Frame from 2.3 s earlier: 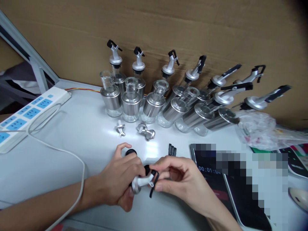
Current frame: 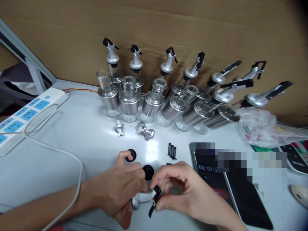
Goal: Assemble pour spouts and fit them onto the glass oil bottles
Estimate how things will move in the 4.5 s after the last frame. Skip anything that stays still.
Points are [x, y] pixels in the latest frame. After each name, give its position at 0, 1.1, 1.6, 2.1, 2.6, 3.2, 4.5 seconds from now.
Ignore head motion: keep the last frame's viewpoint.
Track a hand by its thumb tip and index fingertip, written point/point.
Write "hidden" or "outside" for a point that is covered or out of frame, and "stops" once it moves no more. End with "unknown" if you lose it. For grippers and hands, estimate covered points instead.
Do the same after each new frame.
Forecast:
silver pour spout with black lever: [144, 198] [145, 197] [145, 196] [143, 193] [143, 185] [144, 183] [145, 195]
left hand: [131, 199]/[142, 195] [133, 194]/[143, 194] [131, 198]/[142, 195] [126, 196]/[141, 190] [127, 188]/[139, 184] [127, 188]/[138, 182] [129, 195]/[140, 194]
right hand: [150, 216]/[151, 195] [151, 216]/[153, 194] [152, 224]/[156, 197] [152, 199]/[146, 184] [154, 183]/[145, 169] [154, 186]/[147, 168] [150, 215]/[152, 196]

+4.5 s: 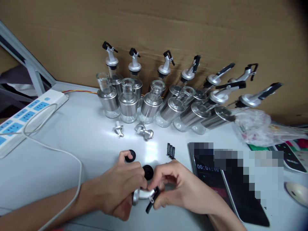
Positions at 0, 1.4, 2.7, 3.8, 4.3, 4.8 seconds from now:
silver pour spout with black lever: [144, 194] [142, 186] [142, 184] [139, 188] [139, 183] [141, 181]
left hand: [129, 195]/[140, 193] [126, 187]/[138, 184] [129, 185]/[137, 182] [147, 194]/[137, 187] [152, 215]/[137, 181] [146, 203]/[139, 178]
right hand: [150, 213]/[151, 195] [152, 208]/[154, 170] [149, 198]/[156, 176] [145, 202]/[153, 181] [149, 193]/[154, 179] [152, 189]/[155, 173]

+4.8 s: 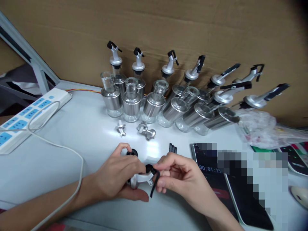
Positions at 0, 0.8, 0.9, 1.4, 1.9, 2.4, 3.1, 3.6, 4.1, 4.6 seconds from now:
silver pour spout with black lever: [143, 179] [140, 176] [140, 177] [141, 175] [141, 174] [140, 174] [140, 176] [141, 175] [141, 178] [144, 193]
left hand: [149, 201]/[142, 176] [154, 203]/[138, 174] [153, 205]/[138, 174] [143, 177]/[140, 173] [141, 174]/[140, 172] [139, 171]/[140, 172] [140, 174]/[141, 173] [141, 177]/[141, 174] [136, 181]/[141, 177] [136, 196]/[145, 188]
right hand: [154, 187]/[158, 172] [149, 194]/[156, 173] [147, 193]/[155, 174] [146, 187]/[153, 171] [145, 185]/[153, 170] [147, 184]/[156, 170] [150, 183]/[156, 170] [148, 185]/[154, 168] [147, 198]/[149, 174] [148, 215]/[154, 186]

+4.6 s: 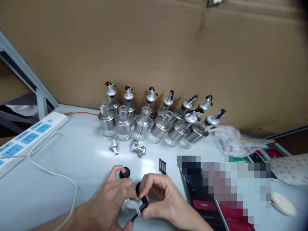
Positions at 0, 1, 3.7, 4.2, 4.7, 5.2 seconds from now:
silver pour spout with black lever: [135, 206] hidden [159, 158] [161, 162] [159, 160] [156, 159]
glass oil bottle with steel sleeve: [159, 128] [159, 130] hidden hidden hidden [147, 214]
right hand: [137, 223]/[143, 198] [167, 122]/[165, 123] [156, 181]/[159, 160] [157, 181]/[162, 167] [153, 185]/[158, 160] [138, 222]/[157, 152]

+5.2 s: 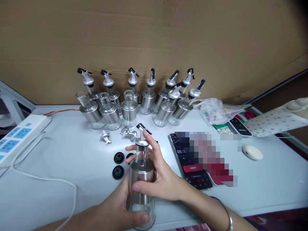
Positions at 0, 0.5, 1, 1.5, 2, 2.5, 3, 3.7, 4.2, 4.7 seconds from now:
silver pour spout with black lever: [141, 138] [194, 128] [154, 92] stops
glass oil bottle with steel sleeve: [142, 186] [158, 166] [148, 111] stops
silver spout body: [132, 135] [132, 135] [132, 135] [132, 135] [132, 135] [132, 135] [132, 135] [146, 161] [139, 163] [139, 163]
left hand: [151, 218]/[149, 157] [147, 208]/[149, 171] [149, 200]/[151, 179] [146, 189]/[150, 176] [145, 181]/[148, 176] [144, 179]/[143, 191] [144, 180]/[142, 187] [135, 162]/[143, 173] [134, 164]/[143, 169] [137, 165]/[139, 174]
right hand: [132, 194]/[142, 132] [151, 163]/[190, 135] [143, 114]/[149, 93] [144, 137]/[136, 122] [139, 161]/[136, 162] [140, 159]/[135, 154] [131, 155]/[129, 141] [144, 153]/[140, 151] [144, 148]/[140, 153] [157, 139]/[154, 142]

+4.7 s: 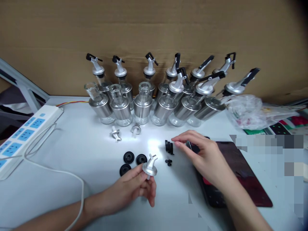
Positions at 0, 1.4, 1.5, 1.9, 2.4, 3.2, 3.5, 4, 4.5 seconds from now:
silver spout body: [150, 167] [150, 167] [150, 167] [151, 167] [152, 169] [152, 169] [151, 167] [153, 171] [165, 159]
small black spout tip: hidden [157, 157] [157, 157] [158, 157] [158, 158] [159, 159] [159, 156] [160, 160] [167, 146]
left hand: [149, 172]/[151, 181] [150, 173]/[153, 181] [150, 173]/[153, 180] [150, 173]/[154, 181] [150, 176]/[153, 184] [149, 175]/[153, 183] [149, 174]/[153, 182] [151, 177]/[155, 185] [147, 197]/[152, 201]
right hand: [175, 143]/[170, 146] [157, 156]/[158, 158] [156, 158]/[157, 157] [158, 153]/[158, 157] [156, 155]/[157, 159] [158, 157]/[155, 157] [159, 154]/[149, 155] [160, 159]/[150, 165] [167, 144]/[158, 154]

